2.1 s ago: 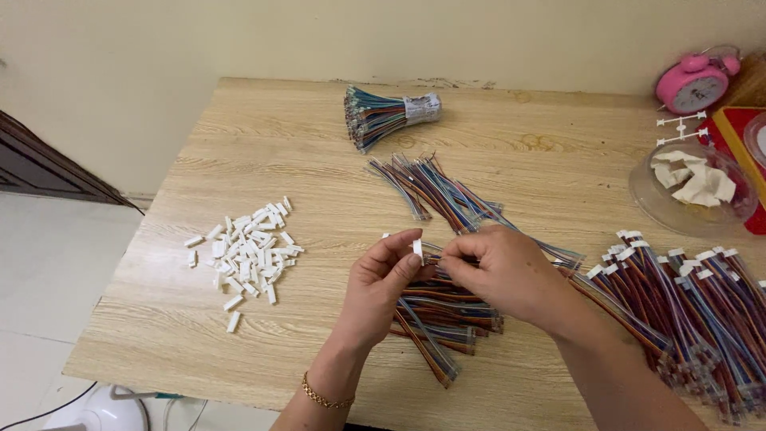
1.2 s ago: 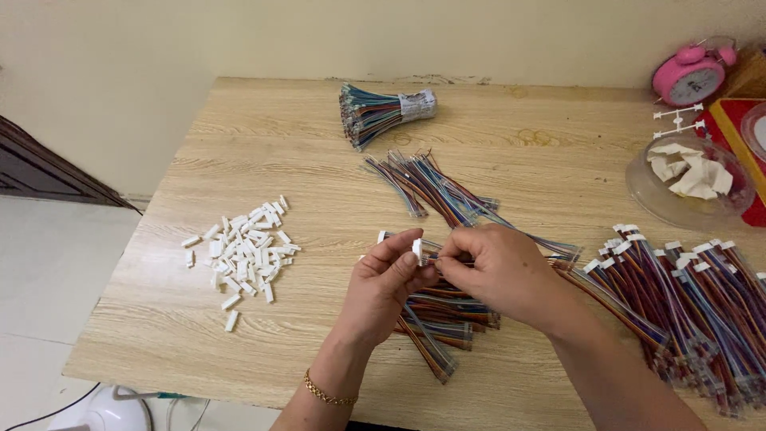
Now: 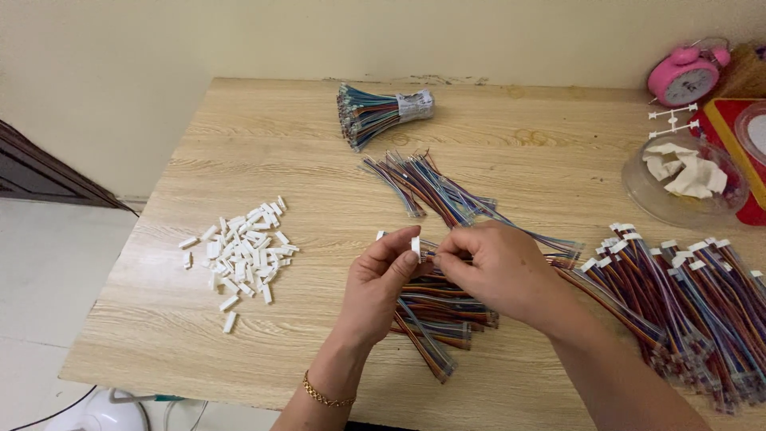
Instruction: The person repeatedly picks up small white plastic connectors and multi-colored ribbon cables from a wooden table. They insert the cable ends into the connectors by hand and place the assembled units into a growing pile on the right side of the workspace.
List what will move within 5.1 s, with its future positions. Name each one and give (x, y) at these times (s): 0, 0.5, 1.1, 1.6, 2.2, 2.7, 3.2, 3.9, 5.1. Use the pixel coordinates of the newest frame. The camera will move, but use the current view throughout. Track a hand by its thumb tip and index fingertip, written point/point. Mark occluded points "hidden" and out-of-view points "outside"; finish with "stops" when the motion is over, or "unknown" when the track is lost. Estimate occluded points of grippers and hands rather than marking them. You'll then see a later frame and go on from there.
left hand: (413, 254)/(417, 231) (409, 253)/(416, 233) (412, 257)/(418, 236) (414, 258)/(416, 234) (413, 256)/(420, 243) (416, 253)/(428, 250) (416, 251)/(430, 252) (418, 255)/(429, 252) (418, 250)/(427, 246)

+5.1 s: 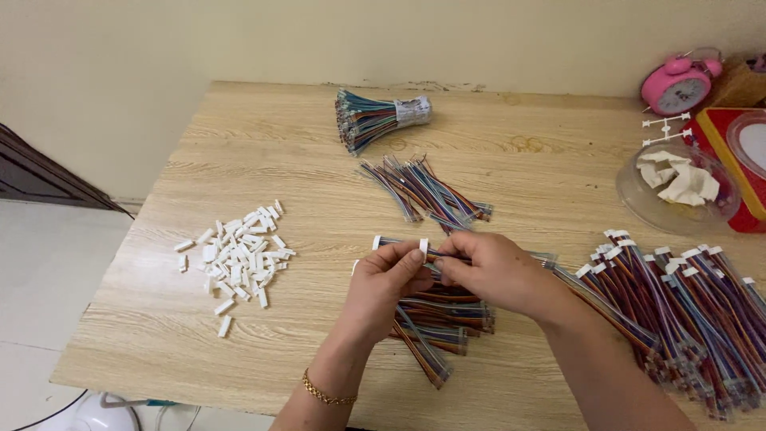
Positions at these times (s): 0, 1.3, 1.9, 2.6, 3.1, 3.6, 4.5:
white plastic connector: (424, 248) (420, 247) (375, 234) (373, 224) hidden hidden (414, 287)
multi-colored ribbon cable: (488, 255) (481, 260) (433, 250) (431, 241) (449, 275) (441, 274) (481, 268)
left hand: (417, 252)/(426, 248) (414, 254)/(420, 247) (373, 240)/(381, 234) (388, 242)/(361, 214) (443, 278)/(446, 269) (415, 277)/(413, 280) (420, 256)/(415, 260)
right hand: (440, 265)/(440, 267) (429, 264)/(432, 273) (479, 251)/(476, 253) (469, 242)/(473, 247) (457, 272)/(463, 271) (465, 275)/(480, 274) (434, 262)/(438, 257)

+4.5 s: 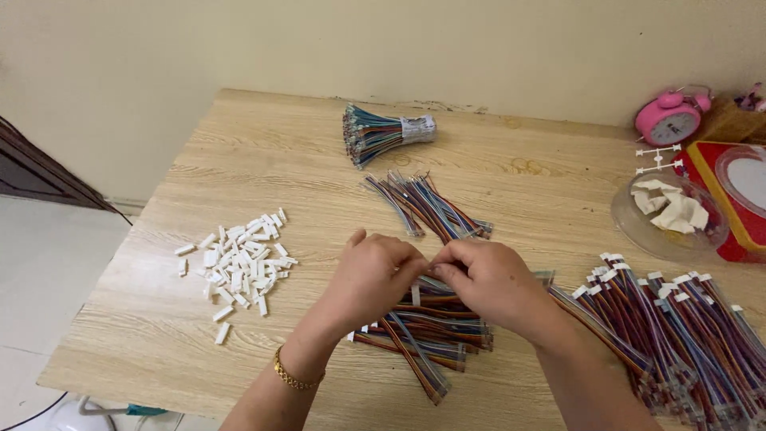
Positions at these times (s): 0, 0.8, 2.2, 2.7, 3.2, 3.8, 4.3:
white plastic connector: (415, 295) (421, 292) (421, 270) (422, 263) (424, 265) (426, 266) (429, 270)
multi-colored ribbon cable: (481, 278) (487, 278) (494, 278) (496, 277) (498, 277) (502, 277) (505, 279)
left hand: (422, 264)/(417, 268) (425, 264)/(423, 263) (414, 263)/(426, 272) (420, 267)/(432, 261) (424, 269)/(435, 270) stops
right hand: (436, 271)/(439, 266) (438, 267)/(442, 269) (441, 275)/(453, 273) (442, 277)/(454, 272) (447, 277)/(455, 274) stops

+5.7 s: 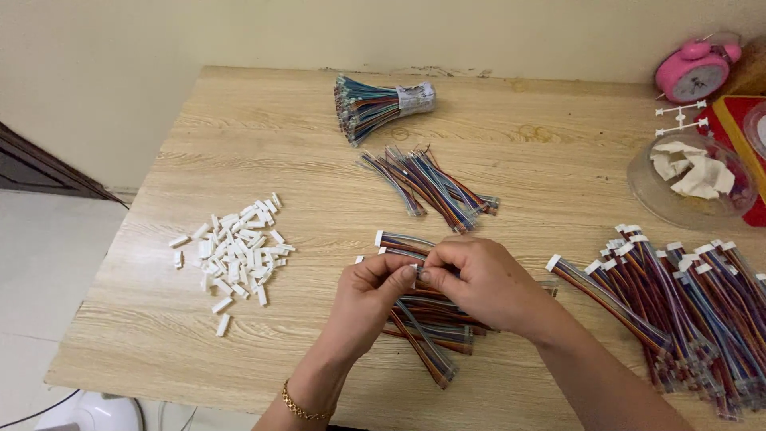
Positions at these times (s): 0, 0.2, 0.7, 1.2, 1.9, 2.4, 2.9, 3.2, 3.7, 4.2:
white plastic connector: (414, 273) (410, 273) (392, 262) hidden hidden hidden hidden hidden hidden hidden
multi-colored ribbon cable: (486, 280) (479, 283) (445, 275) (429, 262) hidden hidden hidden hidden hidden hidden
multi-colored ribbon cable: hidden hidden hidden (452, 182) (406, 210) (381, 220) (388, 221) (393, 219) (406, 227) (424, 244)
left hand: (411, 269)/(420, 268) (408, 273)/(416, 270) (388, 265)/(393, 259) (381, 260)/(377, 243) (417, 232)/(433, 232) (420, 244)/(424, 232) (424, 247)/(433, 249) (427, 246)/(436, 246) (407, 231)/(412, 242) (347, 222)/(356, 221)
right hand: (423, 276)/(432, 274) (419, 277)/(426, 276) (410, 258)/(414, 261) (462, 206)/(483, 199) (452, 250)/(441, 243) (444, 249)/(441, 241) (450, 251)/(446, 243) (457, 253)/(456, 245) (463, 253)/(463, 242) (487, 259)/(487, 250)

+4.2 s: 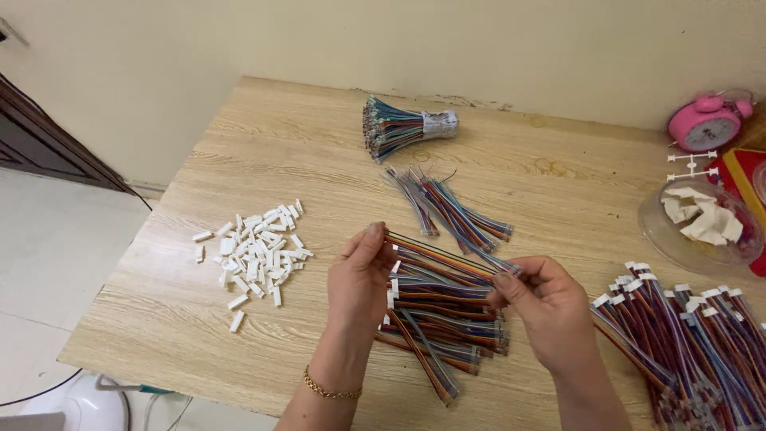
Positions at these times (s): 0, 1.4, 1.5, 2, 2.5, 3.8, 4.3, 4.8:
multi-colored ribbon cable: (445, 259) (470, 243) (470, 243) (477, 248) (475, 252) (489, 244) (487, 247) (490, 262)
white plastic connector: hidden hidden hidden hidden hidden hidden (393, 241) (430, 269)
left hand: (374, 230)/(382, 231) (444, 259)/(446, 251) (441, 258)/(445, 250) (436, 253)/(450, 258) (438, 259)/(445, 266) (306, 205)/(294, 204) (391, 246)/(398, 237) (424, 270)/(432, 251)
right hand: (505, 279)/(505, 270) (453, 268)/(445, 259) (451, 266)/(443, 257) (461, 270)/(460, 273) (458, 276)/(453, 278) (471, 270)/(469, 278) (465, 270)/(463, 278) (461, 289)/(463, 296)

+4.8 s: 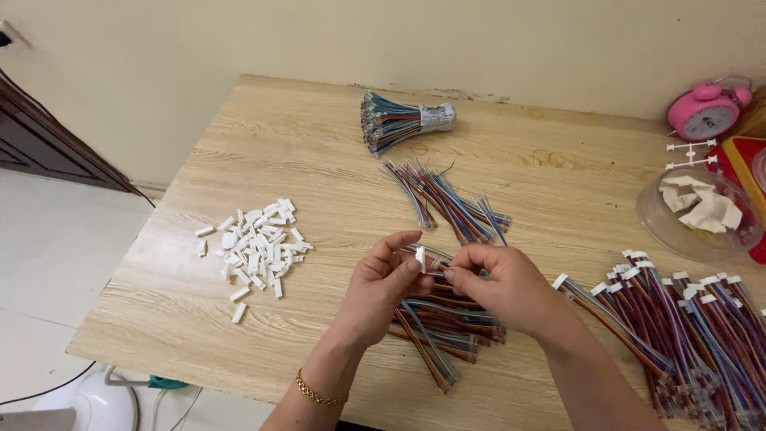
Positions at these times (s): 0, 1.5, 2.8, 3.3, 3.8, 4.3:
multi-colored ribbon cable: (479, 249) (497, 254) (512, 258) (509, 268) (517, 264) (506, 273)
white plastic connector: (420, 257) (428, 262) (432, 262) stops
left hand: (413, 259)/(422, 240) (421, 266)/(429, 249) (425, 268)/(432, 251) stops

